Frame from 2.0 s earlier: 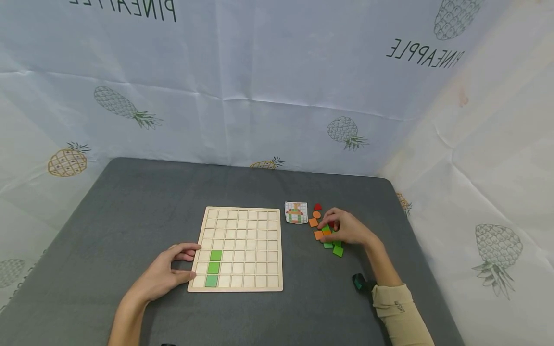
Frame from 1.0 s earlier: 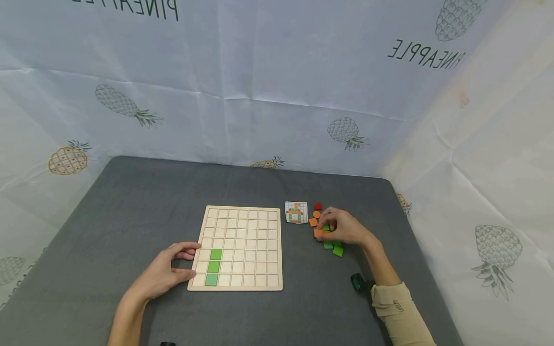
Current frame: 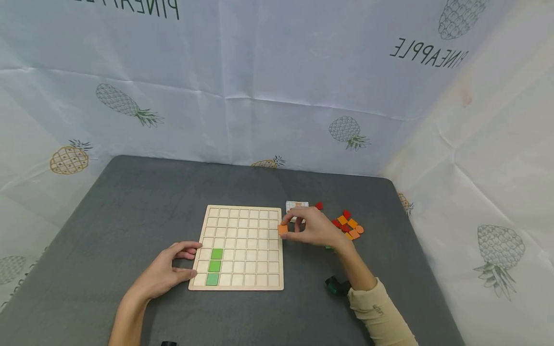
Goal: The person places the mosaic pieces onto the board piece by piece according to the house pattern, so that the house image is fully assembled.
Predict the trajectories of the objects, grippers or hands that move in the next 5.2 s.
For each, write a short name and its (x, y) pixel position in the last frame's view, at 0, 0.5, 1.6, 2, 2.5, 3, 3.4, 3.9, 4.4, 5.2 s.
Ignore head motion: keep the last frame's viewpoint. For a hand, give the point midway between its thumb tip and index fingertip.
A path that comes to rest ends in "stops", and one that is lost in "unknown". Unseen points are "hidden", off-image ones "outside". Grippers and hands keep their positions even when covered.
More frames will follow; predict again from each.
orange square tile: (283, 230) (259, 241) (229, 275) (226, 277) stops
right hand: (281, 236) (257, 246) (226, 281) (225, 284) (226, 284) (234, 274) (251, 254) (280, 234) (305, 223) (315, 225)

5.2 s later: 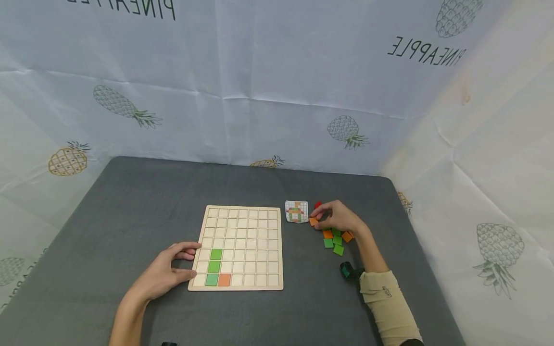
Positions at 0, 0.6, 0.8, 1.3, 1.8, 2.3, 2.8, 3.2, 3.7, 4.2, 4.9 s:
orange square tile: (313, 221) (314, 222) (314, 221) (306, 218) (294, 222) (273, 231) (255, 242) (245, 256) (239, 274) (238, 278) (237, 280)
right hand: (314, 225) (315, 226) (315, 226) (306, 223) (294, 227) (272, 237) (253, 248) (243, 262) (237, 281) stops

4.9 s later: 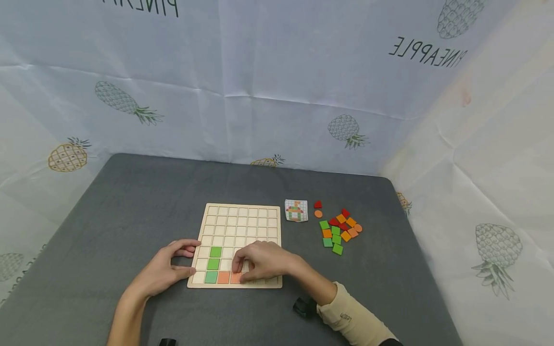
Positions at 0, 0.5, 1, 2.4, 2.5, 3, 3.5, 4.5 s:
right hand: (236, 281) (246, 271) (262, 254) (325, 225) (326, 226) (327, 225) (324, 226) (321, 226)

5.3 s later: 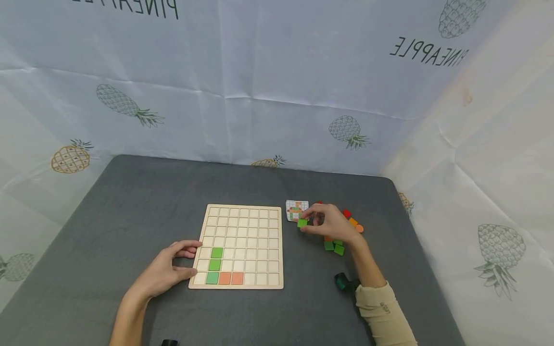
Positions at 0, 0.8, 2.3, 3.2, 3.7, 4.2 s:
bright green square tile: (302, 223) (267, 239) (252, 254) stops
right hand: (302, 228) (264, 244) (248, 260) (263, 252) (284, 243) (306, 241)

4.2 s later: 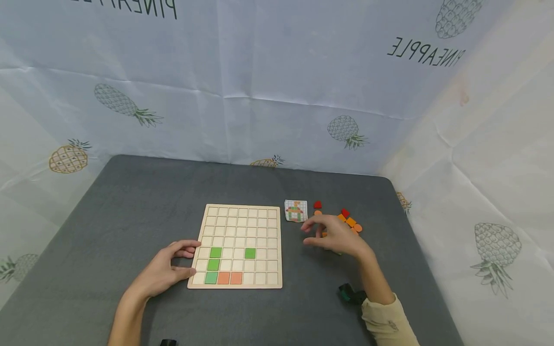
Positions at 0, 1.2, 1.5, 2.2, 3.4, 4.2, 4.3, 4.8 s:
mint green square tile: (328, 245) (328, 245) (327, 246) (326, 246) (283, 241) (255, 257) (254, 260) (252, 264)
right hand: (304, 240) (330, 250) (329, 251) (328, 251) (282, 247) (254, 263) (253, 265) (250, 270)

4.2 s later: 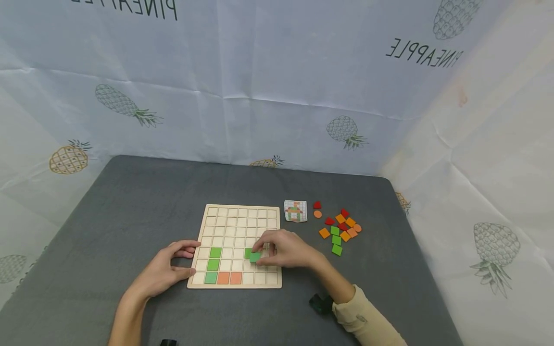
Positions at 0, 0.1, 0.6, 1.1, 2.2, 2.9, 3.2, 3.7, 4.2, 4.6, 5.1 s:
right hand: (253, 263) (252, 265) (250, 270) (247, 271) (266, 257) (306, 248) (320, 249) (335, 252) stops

